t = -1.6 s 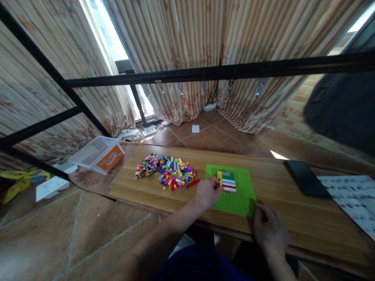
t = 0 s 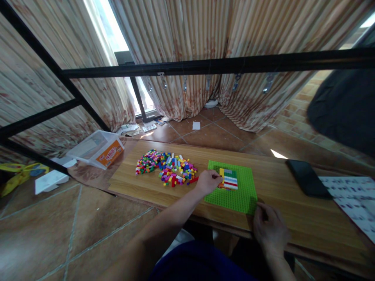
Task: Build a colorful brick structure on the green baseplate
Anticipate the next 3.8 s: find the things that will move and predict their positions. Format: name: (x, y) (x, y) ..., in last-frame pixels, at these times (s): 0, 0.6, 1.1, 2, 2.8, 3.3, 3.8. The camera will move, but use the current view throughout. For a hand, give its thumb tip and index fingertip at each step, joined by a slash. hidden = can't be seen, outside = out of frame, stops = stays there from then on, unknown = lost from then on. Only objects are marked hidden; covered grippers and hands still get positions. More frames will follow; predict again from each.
left hand: (221, 179)/(221, 181) (223, 178)/(222, 179) (223, 178)/(220, 183) (227, 180)/(221, 184) (209, 205)/(211, 205) (192, 179)/(193, 180) (185, 176)/(189, 174)

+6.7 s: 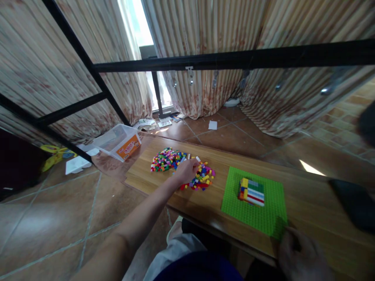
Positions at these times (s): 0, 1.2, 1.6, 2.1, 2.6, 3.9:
left hand: (195, 168)/(198, 170) (205, 170)/(207, 171) (214, 172)/(213, 172) (211, 175)/(213, 175) (199, 174)/(207, 172) (220, 175)/(219, 177)

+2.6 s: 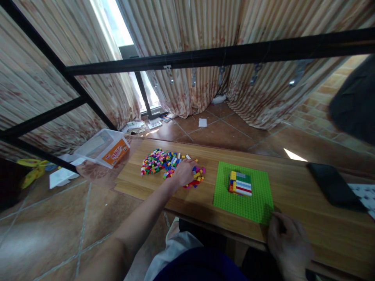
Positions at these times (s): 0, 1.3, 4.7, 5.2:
left hand: (190, 173)/(198, 169) (209, 171)/(209, 173) (175, 173)/(174, 174) (198, 183)/(196, 183)

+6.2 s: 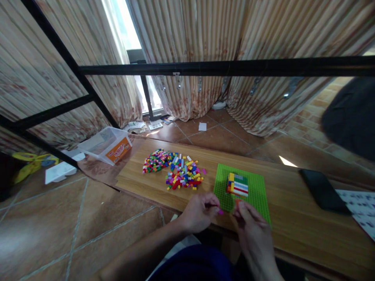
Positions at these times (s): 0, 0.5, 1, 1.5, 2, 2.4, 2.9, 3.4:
small orange brick: (237, 202) (236, 181) (232, 181) (231, 181) (232, 180) (232, 180) (232, 183) (233, 185)
left hand: (218, 211)/(219, 212) (185, 183)/(188, 185) (202, 181)/(206, 181) (230, 180)/(232, 184) (230, 178)/(229, 183) (230, 179)/(230, 181) (223, 181)/(225, 184) (221, 186)/(224, 189)
right hand: (239, 204)/(236, 203) (239, 183)/(236, 183) (234, 181)/(232, 181) (234, 180)/(233, 180) (234, 179)/(233, 181) (234, 179)/(234, 182) stops

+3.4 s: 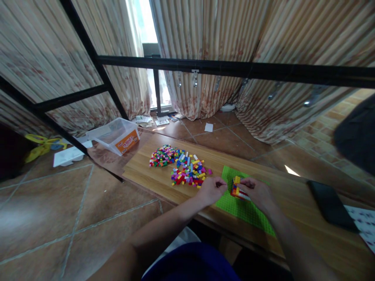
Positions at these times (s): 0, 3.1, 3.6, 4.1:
left hand: (226, 187)/(229, 190) (179, 173)/(179, 172) (191, 159)/(196, 160) (191, 157)/(194, 157)

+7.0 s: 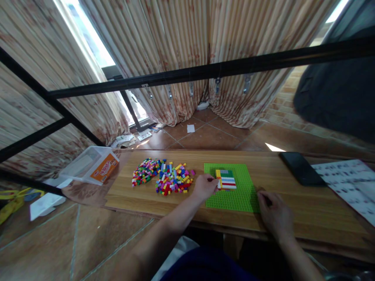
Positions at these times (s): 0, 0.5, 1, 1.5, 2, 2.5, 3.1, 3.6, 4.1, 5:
left hand: (217, 181)/(219, 184) (217, 184)/(218, 183) (217, 186)/(219, 183) (223, 185)/(218, 181) (223, 185)/(218, 181) (224, 180)/(220, 182) (223, 178)/(221, 179) (175, 180)/(176, 183) (142, 188)/(144, 187) (144, 189)/(145, 190)
right hand: (259, 194)/(258, 195) (259, 194)/(258, 195) (259, 194)/(258, 195) (259, 195)/(258, 195) (259, 195)/(259, 196) (259, 195)/(258, 195) (259, 196)/(260, 196) (259, 199)/(260, 198) (236, 196)/(237, 191) (176, 178)/(177, 176)

